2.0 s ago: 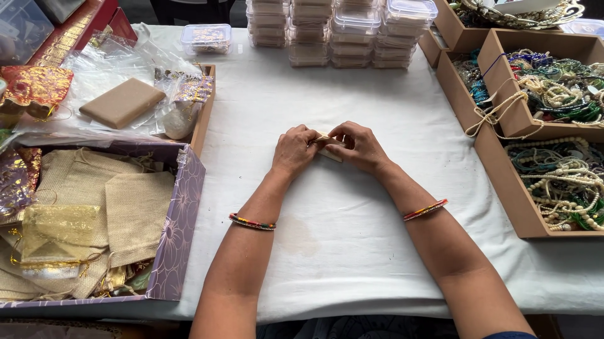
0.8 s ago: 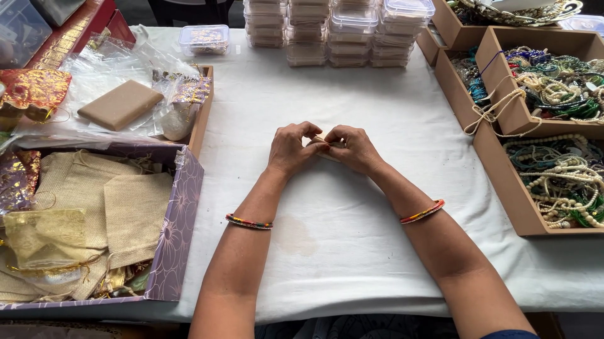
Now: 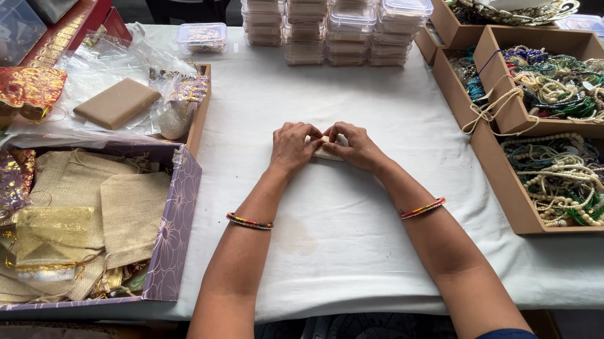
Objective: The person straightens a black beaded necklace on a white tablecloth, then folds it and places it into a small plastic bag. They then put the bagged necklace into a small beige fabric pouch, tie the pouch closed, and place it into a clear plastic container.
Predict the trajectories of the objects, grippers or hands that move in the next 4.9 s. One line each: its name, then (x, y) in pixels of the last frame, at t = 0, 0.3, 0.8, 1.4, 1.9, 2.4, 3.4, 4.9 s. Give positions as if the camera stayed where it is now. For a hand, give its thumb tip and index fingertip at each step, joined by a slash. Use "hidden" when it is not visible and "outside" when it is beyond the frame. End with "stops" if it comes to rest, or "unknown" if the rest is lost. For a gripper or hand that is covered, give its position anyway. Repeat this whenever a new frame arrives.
small beige fabric pouch: (326, 149) (325, 144) (318, 143) (317, 141) (317, 142) (308, 141) (314, 140) (319, 136)
left hand: (321, 142)/(319, 138) (323, 137)/(317, 137) (326, 144)/(323, 137) (321, 134)/(320, 133) (321, 132)/(311, 121) (310, 127)/(304, 123) (315, 145)/(311, 138) (309, 137)/(311, 135)
right hand: (323, 146)/(330, 145) (323, 146)/(332, 142) (322, 147)/(326, 145) (324, 137)/(326, 140) (325, 136)/(334, 129) (312, 151)/(309, 139) (318, 148)/(315, 134) (321, 144)/(319, 129)

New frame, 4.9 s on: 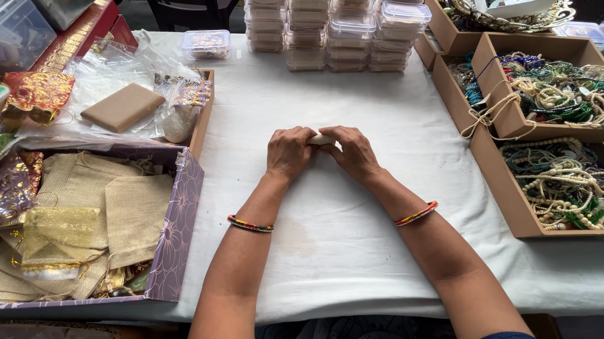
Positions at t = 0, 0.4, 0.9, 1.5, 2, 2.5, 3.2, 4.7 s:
small beige fabric pouch: (320, 140) (322, 138) (321, 141) (320, 139) (326, 124) (320, 137) (320, 147) (316, 140)
left hand: (311, 141)/(312, 139) (315, 142)/(303, 127) (289, 116)/(291, 112) (317, 137)/(313, 121) (328, 145)/(308, 115) (319, 149)/(319, 138) (322, 145)/(323, 137) (316, 139)/(314, 126)
right hand: (322, 148)/(321, 134) (326, 144)/(323, 132) (327, 145)/(323, 131) (325, 147)/(321, 131) (333, 131)/(335, 127) (324, 143)/(328, 130) (324, 143)/(323, 139) (324, 144)/(325, 135)

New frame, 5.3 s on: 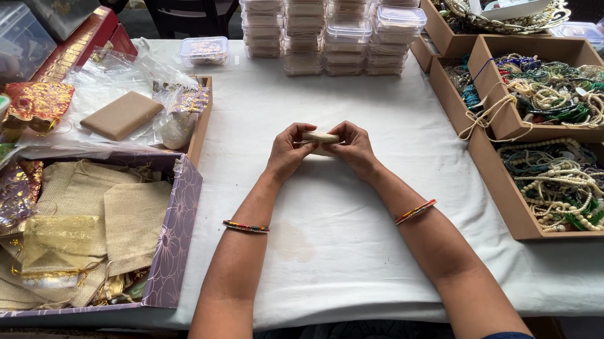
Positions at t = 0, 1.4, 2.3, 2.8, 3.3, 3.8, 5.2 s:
small beige fabric pouch: (321, 141) (320, 156) (306, 153) (326, 134) (322, 137) (320, 135) (346, 112)
left hand: (316, 143)/(317, 131) (321, 150)/(314, 142) (306, 139)/(306, 135) (155, 185)/(126, 167) unknown
right hand: (325, 145)/(329, 136) (319, 144)/(321, 149) (310, 162)/(303, 147) (328, 140)/(326, 130) (327, 143)/(324, 132) (325, 141)/(322, 129) (325, 139)/(332, 124)

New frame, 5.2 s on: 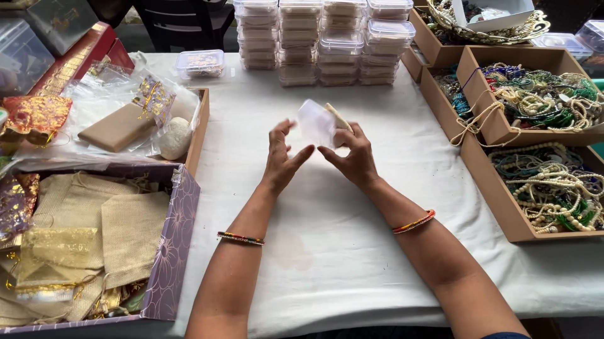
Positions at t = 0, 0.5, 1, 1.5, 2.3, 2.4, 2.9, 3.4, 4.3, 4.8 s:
small beige fabric pouch: (340, 121) (330, 130) (323, 132) (324, 135) (319, 146) (319, 149) (322, 148) (318, 160) stops
clear plastic container with hinged lid: (316, 124) (313, 149) (309, 145) (308, 149) (316, 151) (318, 155) (322, 159) (319, 158) stops
left hand: (314, 148)/(293, 120) (311, 149)/(295, 126) (312, 155)/(302, 131) (315, 160)/(301, 137) (315, 178)/(297, 124) (315, 180)/(302, 129) (314, 182)/(307, 131) (314, 182)/(307, 152) (314, 183)/(310, 152) (309, 178)/(307, 151)
right hand: (319, 147)/(327, 132) (328, 143)/(328, 139) (316, 153)/(319, 142) (317, 153)/(322, 144) (329, 148)/(328, 130) (330, 150)/(328, 135) (333, 149)/(326, 135) (320, 151)/(320, 153) (321, 158)/(324, 156) (328, 176)/(319, 157)

